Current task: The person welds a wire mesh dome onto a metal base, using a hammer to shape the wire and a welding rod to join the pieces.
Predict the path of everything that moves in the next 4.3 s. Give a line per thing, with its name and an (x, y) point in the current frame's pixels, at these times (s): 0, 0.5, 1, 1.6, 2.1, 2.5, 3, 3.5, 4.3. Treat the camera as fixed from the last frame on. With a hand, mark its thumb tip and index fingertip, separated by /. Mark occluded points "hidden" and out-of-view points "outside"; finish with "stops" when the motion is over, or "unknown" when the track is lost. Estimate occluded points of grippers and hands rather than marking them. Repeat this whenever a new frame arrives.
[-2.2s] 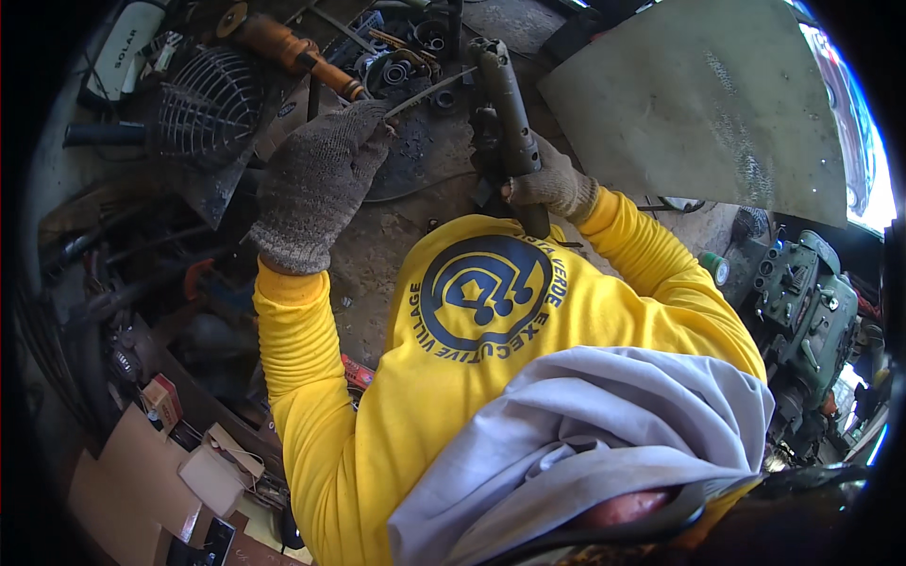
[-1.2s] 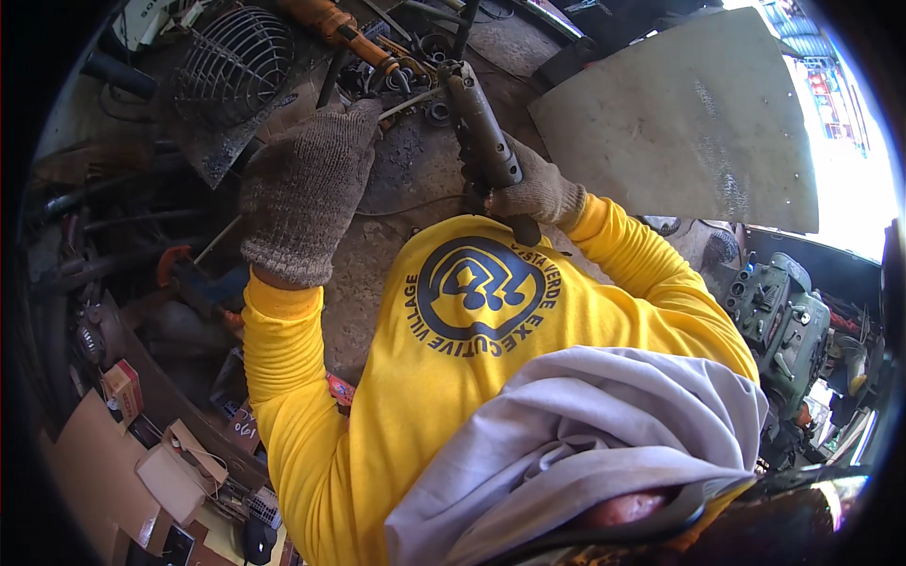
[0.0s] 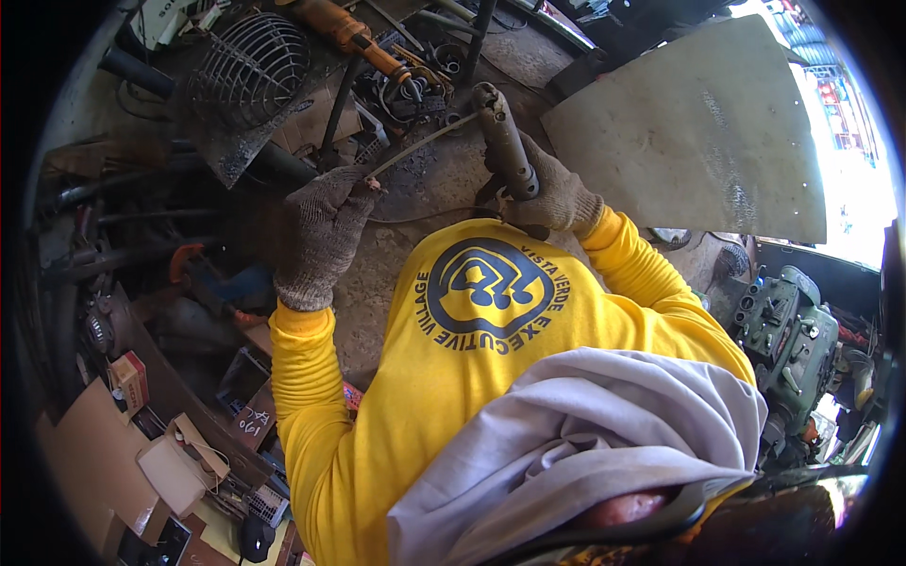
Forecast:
wire mesh dome: (252, 68) (252, 68) (252, 68) (252, 68) (285, 64) (287, 58) (202, 130) (214, 118) (199, 121)
welding electrode holder: (504, 144) (512, 135) (520, 126) (532, 64) (574, 106) (565, 140) (460, 107) (485, 114) (483, 145)
welding rod: (391, 160) (402, 137) (415, 116) (461, 13) (511, 2) (505, 15) (372, 48) (411, 49) (393, 68)
left hand: (374, 184)/(371, 171) (377, 165)/(378, 158) (385, 134)/(381, 122) outside (264, 18)/(248, 11) (272, 10)/(258, 6) (141, 140)/(146, 140) (147, 143)/(149, 135) (143, 120)/(147, 122)
right hand: (507, 209)/(493, 129) (504, 209)/(482, 144) (491, 186)/(488, 130) (507, 101)/(500, 95) (528, 128)/(527, 114) (507, 160)/(513, 144) (418, 148)/(437, 129) (429, 159)/(449, 137) (440, 186)/(464, 155)

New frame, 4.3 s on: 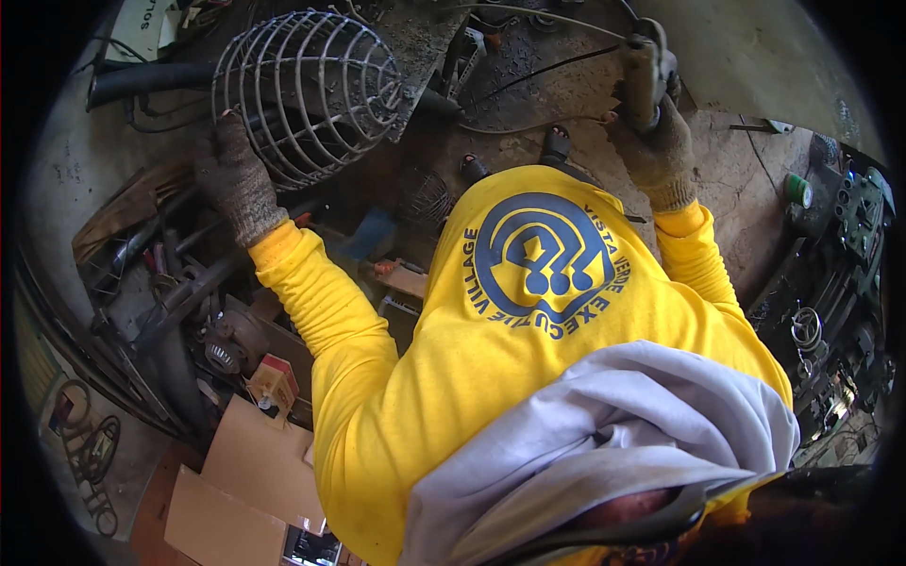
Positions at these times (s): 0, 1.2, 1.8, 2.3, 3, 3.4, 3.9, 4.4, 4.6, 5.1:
wire mesh dome: (307, 96) (299, 152) (306, 162) (307, 160) (308, 162) (309, 171) (308, 170) (307, 169) (306, 171) (296, 153)
welding electrode holder: (643, 79) (654, 112) (645, 124) (662, 119) (682, 176) (668, 189) (669, 189) (671, 183) (675, 181) (687, 191)
welding rod: (531, 11) (608, 51) (574, 66) (603, 57) (544, 97) (533, 121) (533, 124) (534, 121) (538, 103) (548, 122)
left hand: (228, 115)/(229, 120) (226, 164)/(226, 167) (233, 164)/(231, 176) (229, 169)/(239, 159) (236, 173)/(234, 178) (236, 181)/(228, 189) (233, 183)/(226, 187) (235, 180)/(223, 189) (229, 181)/(221, 185) (224, 170)/(221, 179)
right hand: (613, 119)/(625, 89) (612, 155)/(620, 133) (605, 173)/(612, 147) (617, 161)/(621, 138) (632, 211)/(638, 176) (613, 224)/(621, 191) (612, 223)/(620, 188) (617, 222)/(625, 185) (622, 221)/(634, 177) (629, 221)/(645, 180)

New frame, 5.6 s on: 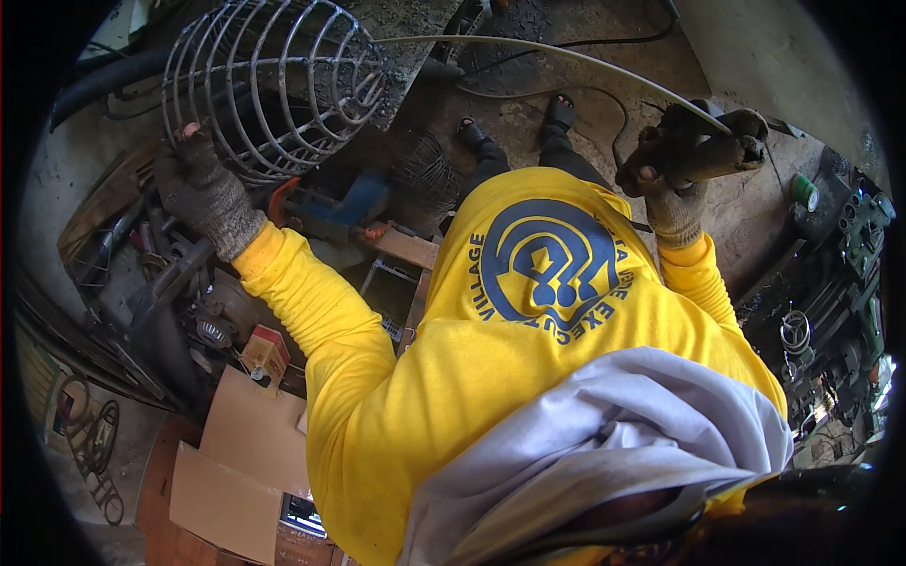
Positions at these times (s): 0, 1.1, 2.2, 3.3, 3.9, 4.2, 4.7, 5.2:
welding electrode holder: (706, 147) (706, 146) (701, 147) (693, 143) (685, 140) (677, 136) stops
welding rod: (559, 50) (557, 46) (551, 43) (549, 52) (546, 45) (538, 48) stops
right hand: (639, 169)/(660, 127) (638, 164)/(661, 120) (634, 161)/(665, 113) (624, 155)/(651, 115) (615, 161)/(642, 113) (609, 158)/(630, 117) (612, 156)/(631, 117) (603, 159)/(630, 107)

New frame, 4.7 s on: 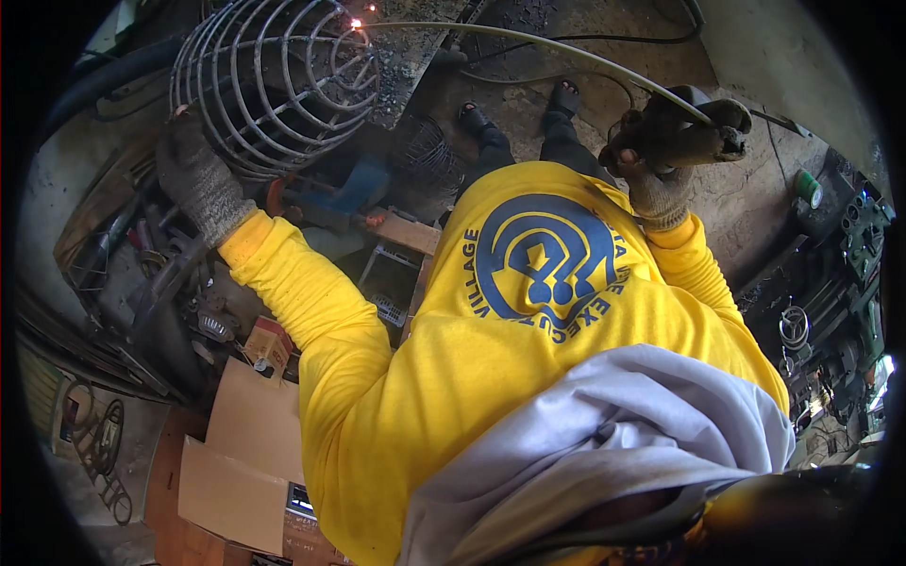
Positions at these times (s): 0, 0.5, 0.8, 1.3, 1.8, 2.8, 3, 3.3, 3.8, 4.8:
wire mesh dome: (276, 79) (275, 81) (274, 82) (271, 82) (276, 81) (276, 85) (274, 85) (268, 89) (260, 100) (267, 94)
welding electrode holder: (688, 134) (687, 138) (683, 132) (677, 122) (672, 119) (689, 124) (692, 124) (693, 130) (706, 135) (701, 119)
welding rod: (546, 40) (547, 43) (540, 39) (527, 31) (530, 31) (573, 16) (573, 14) (560, 15) (610, 12) outside
left hand: (186, 117)/(185, 113) (181, 117)/(182, 113) (182, 120)/(184, 115) (182, 116)/(186, 110) (178, 114)/(190, 117) (185, 117)/(187, 119) (181, 122)/(188, 123) (179, 139)/(184, 132) (177, 172)/(179, 156) (188, 168)/(177, 162)
right hand: (622, 151)/(642, 112) (612, 154)/(641, 101) (619, 138)/(640, 104) (607, 147)/(623, 104) (604, 140)/(617, 109) (622, 140)/(649, 94) (621, 144)/(670, 85) (621, 150)/(676, 90) (642, 146)/(656, 120) (642, 131)/(645, 107)

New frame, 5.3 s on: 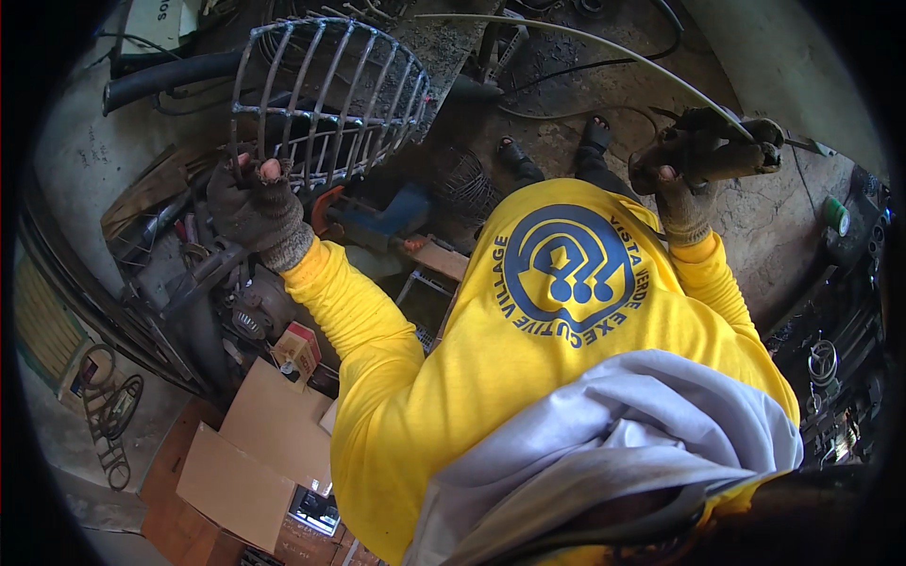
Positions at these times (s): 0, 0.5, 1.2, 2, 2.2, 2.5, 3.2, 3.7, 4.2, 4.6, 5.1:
wire mesh dome: (328, 102) (325, 109) (345, 115) (337, 93) (336, 91) (329, 93) (332, 91) (320, 110) (332, 123) (329, 120) (340, 95)
welding electrode holder: (718, 151) (719, 149) (714, 147) (704, 151) (700, 149) (697, 148) (697, 147) (709, 142) (708, 137) (707, 136) (704, 144)
welding rod: (587, 35) (598, 31) (605, 29) (581, 63) (577, 62) (569, 60) (567, 59) (613, 36) (605, 26) (605, 26) (582, 51)
left hand: (272, 151)/(245, 155) (265, 171)/(238, 169) (270, 157)/(248, 163) (293, 121)/(255, 129) (289, 114)/(247, 119) (270, 116)/(237, 121) (279, 112)/(241, 117) (252, 153)/(229, 155) (229, 187)/(235, 157) (238, 166)/(236, 160) (284, 126)/(251, 134)
right hand: (656, 171)/(686, 117) (661, 171)/(674, 129) (663, 161)/(667, 134) (647, 172)/(670, 123) (644, 170)/(670, 121) (639, 170)/(665, 120) (636, 169)/(656, 120) (656, 156)/(663, 125) (659, 154)/(660, 129) (660, 153)/(662, 131) (648, 165)/(663, 123)

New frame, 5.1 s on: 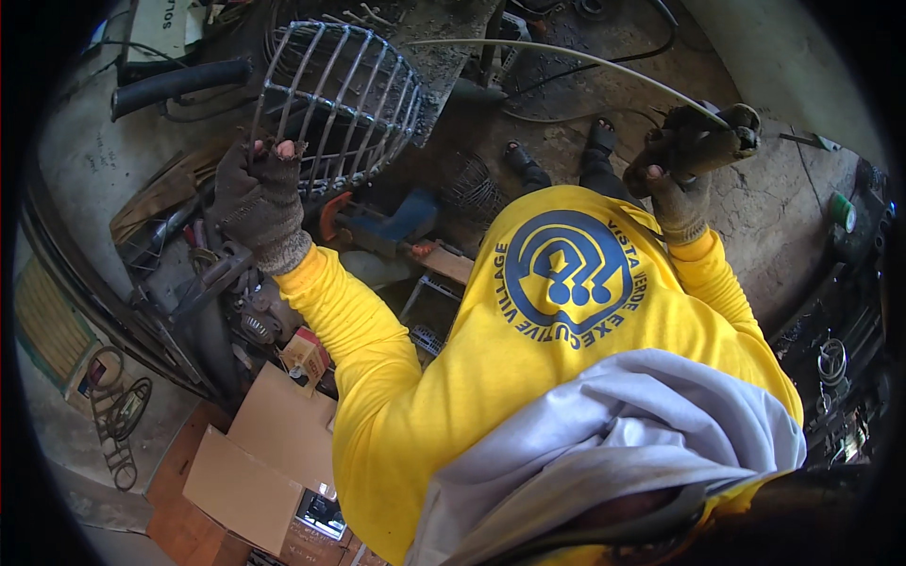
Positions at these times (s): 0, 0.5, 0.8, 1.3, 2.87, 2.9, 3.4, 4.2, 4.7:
wire mesh dome: (340, 105) (341, 97) (341, 96) (340, 93) (338, 109) (338, 109) (332, 129) (344, 120) (360, 121)
welding rod: (578, 54) (572, 60) (571, 62) (568, 63) (573, 45) (572, 45) (617, 22) (612, 24) (613, 29)
left hand: (286, 136)/(255, 143) (288, 123)/(253, 129) (290, 123)/(252, 130) (291, 122)/(251, 129) (274, 142)/(249, 145) (274, 143)/(249, 145) (253, 185)/(242, 163) (256, 158)/(260, 153) (288, 141)/(279, 150)
right hand: (648, 167)/(662, 124) (642, 168)/(664, 118) (641, 169)/(662, 118) (640, 169)/(659, 119) (645, 167)/(675, 115) (646, 166)/(675, 115) (665, 158)/(668, 130) stops

